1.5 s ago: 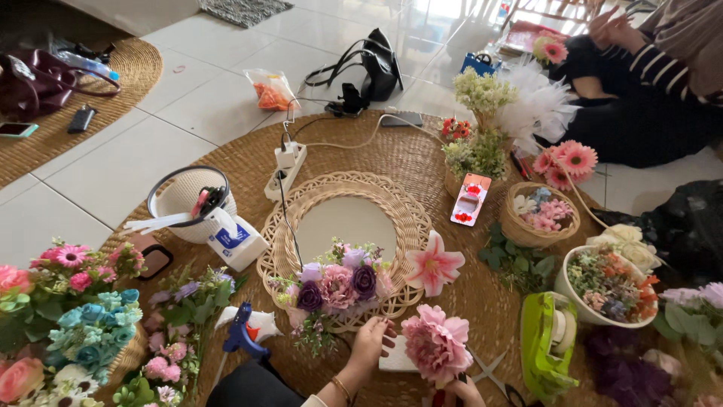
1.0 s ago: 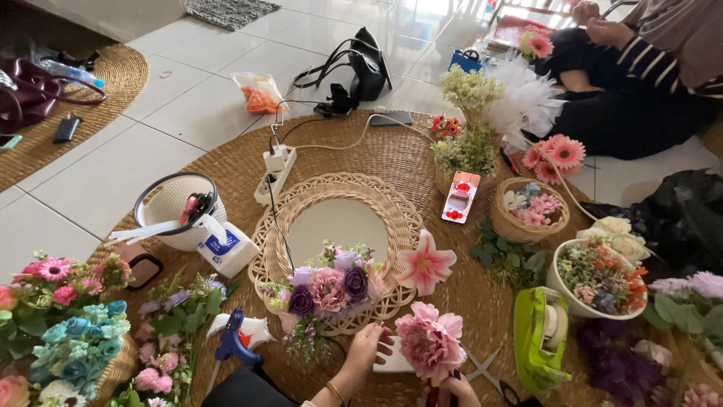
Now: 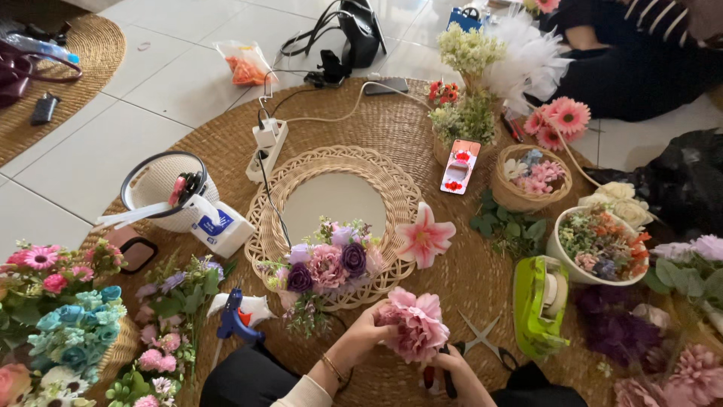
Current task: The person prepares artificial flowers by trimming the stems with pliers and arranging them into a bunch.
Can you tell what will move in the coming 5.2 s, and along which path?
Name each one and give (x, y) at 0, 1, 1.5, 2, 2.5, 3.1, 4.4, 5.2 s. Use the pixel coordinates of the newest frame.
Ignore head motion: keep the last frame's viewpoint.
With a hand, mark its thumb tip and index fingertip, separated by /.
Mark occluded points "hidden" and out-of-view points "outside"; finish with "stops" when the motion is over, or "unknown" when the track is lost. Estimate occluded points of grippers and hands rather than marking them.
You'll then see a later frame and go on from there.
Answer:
pink artificial peony with long green stem: (413, 324) (411, 339) (411, 338) (409, 340) (408, 342) (404, 341) (402, 338) (399, 338)
pliers with red and black handles: (436, 375) (434, 383) (434, 380) (431, 379) (432, 384) (429, 356) (431, 362) (425, 341)
left hand: (404, 337)/(409, 311) (406, 350)/(406, 316) (408, 354)/(400, 337) (407, 356)/(400, 333) (410, 346)/(407, 324) (398, 345)/(401, 336) (406, 350)/(409, 332) (411, 352)/(420, 339)
right hand: (423, 395)/(422, 382) (425, 374)/(422, 373) (422, 371)/(413, 357) (422, 371)/(417, 365) (421, 372)/(420, 371) (418, 363)/(406, 345) (414, 364)/(415, 364) (410, 360)/(403, 345)

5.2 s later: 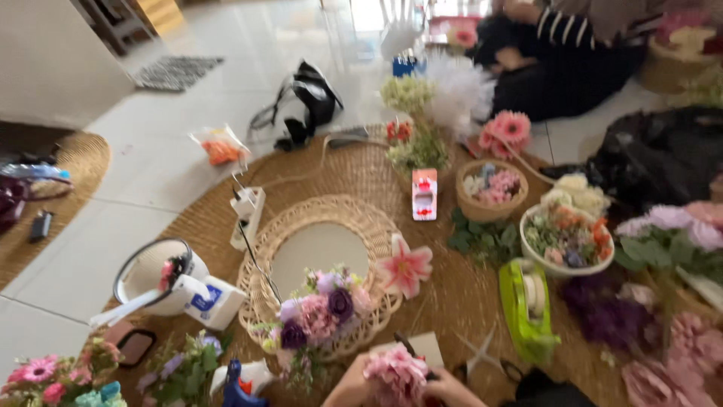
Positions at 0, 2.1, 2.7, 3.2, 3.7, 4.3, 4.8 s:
pink artificial peony with long green stem: (395, 375) (401, 385) (400, 394) (407, 393) (411, 399) (412, 403) (405, 389)
left hand: (402, 386)/(410, 371) outside/(394, 395) outside/(397, 395) (407, 395)/(395, 401) outside/(410, 406) outside (396, 383)/(403, 366)

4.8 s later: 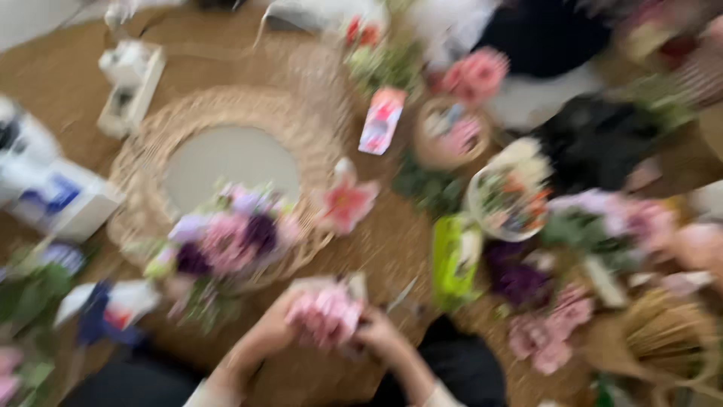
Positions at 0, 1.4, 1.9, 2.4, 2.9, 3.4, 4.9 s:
pink artificial peony with long green stem: (324, 314) (312, 344) (309, 344) (306, 346) (341, 309) (317, 319) (358, 308)
pliers with red and black handles: hidden (352, 314) (348, 313) (349, 319) (375, 304) (356, 318) (363, 362)
left hand: (319, 314)/(328, 295) (312, 343)/(328, 334) (300, 344)/(323, 338) (289, 345)/(321, 339) (348, 359)/(349, 329) (371, 345)/(362, 314) (352, 335)/(352, 327)
right hand: (343, 342)/(339, 322) (354, 345)/(341, 316) (345, 337)/(338, 327) (345, 340)/(343, 335) (352, 332)/(351, 313) (364, 316)/(342, 327) (351, 307)/(363, 321)

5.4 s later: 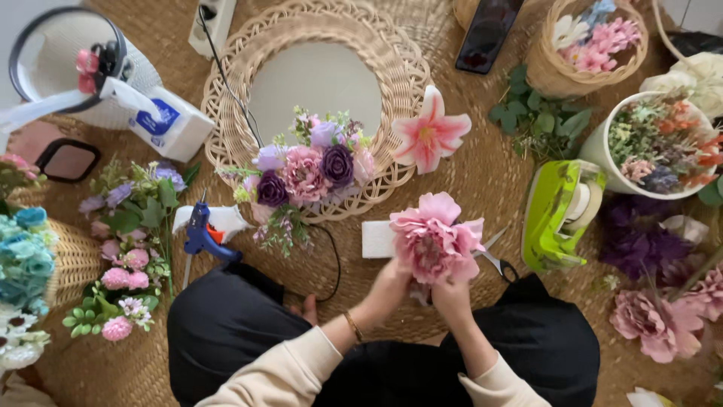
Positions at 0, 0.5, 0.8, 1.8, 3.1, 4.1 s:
pink artificial peony with long green stem: (436, 240) (425, 237) (404, 254) (398, 250) (399, 254) (389, 275)
pliers with red and black handles: (441, 261) (451, 219) (435, 249) (441, 262) (431, 263) (418, 260)
left hand: (415, 266)/(420, 275) (399, 267)/(410, 246) (423, 269)/(409, 223) (402, 265)/(404, 230) (394, 277)/(406, 238) (396, 261)/(396, 245)
right hand: (434, 268)/(437, 251) (439, 266)/(434, 260) (436, 277)/(432, 252) (438, 286)/(425, 256) (429, 290)/(418, 278) (422, 286)/(422, 256)

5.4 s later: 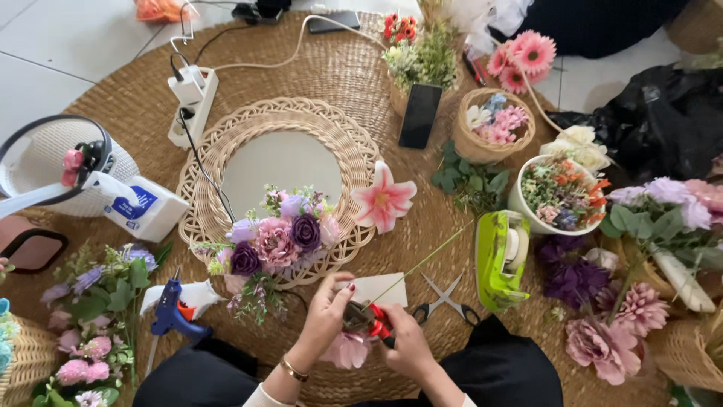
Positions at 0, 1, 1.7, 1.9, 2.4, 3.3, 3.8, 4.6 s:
pink artificial peony with long green stem: (348, 347) (367, 333) (360, 320) (371, 296) (363, 297) (362, 296) (379, 303) (348, 328)
pliers with red and black handles: (374, 321) (385, 308) (386, 301) (404, 295) (396, 290) (396, 291) (407, 303) (383, 320)
left hand: (349, 296)/(354, 287) (358, 332)/(372, 322) (351, 297)/(359, 292) (330, 290)/(313, 231) (363, 212)/(347, 74) (319, 279)/(303, 192) (357, 333)/(342, 301) (404, 357)/(389, 323)
right hand: (372, 343)/(375, 317) (379, 331)/(380, 310) (380, 320)/(382, 293) (399, 316)/(393, 296) (398, 315)/(395, 293) (400, 318)/(394, 295) (396, 331)/(390, 309) (386, 349)/(381, 326)

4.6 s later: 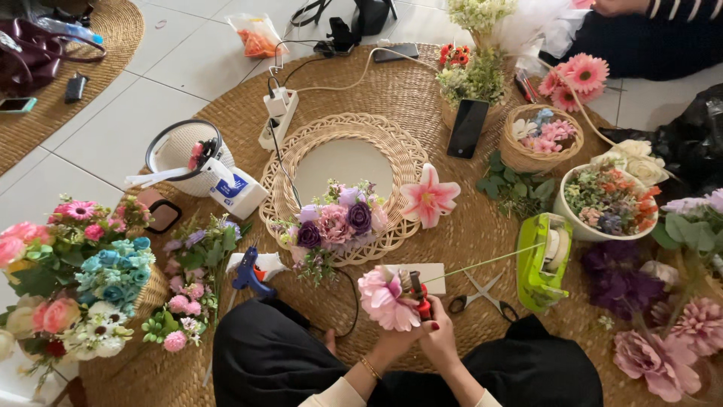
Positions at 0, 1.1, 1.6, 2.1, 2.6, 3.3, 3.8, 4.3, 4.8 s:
pink artificial peony with long green stem: (389, 300) (395, 288) (414, 321) (400, 384) outside outside outside outside outside
pliers with red and black handles: (421, 298) (420, 291) (457, 322) (452, 356) (467, 379) (445, 379) (436, 382) (436, 383) (432, 374)
left hand: (437, 328)/(426, 299) (444, 320)/(423, 303) (365, 284)/(368, 259) (405, 343)/(408, 347) outside/(417, 395) (408, 386)/(398, 392) (408, 397)/(392, 397) (411, 400)/(394, 400) (402, 385)/(389, 390)
right hand: (422, 324)/(419, 305) (422, 317)/(421, 315) (446, 333)/(448, 303) (448, 379)/(449, 346) outside/(448, 384) outside/(423, 387) outside/(419, 404) outside/(427, 397) (423, 405)/(424, 380)

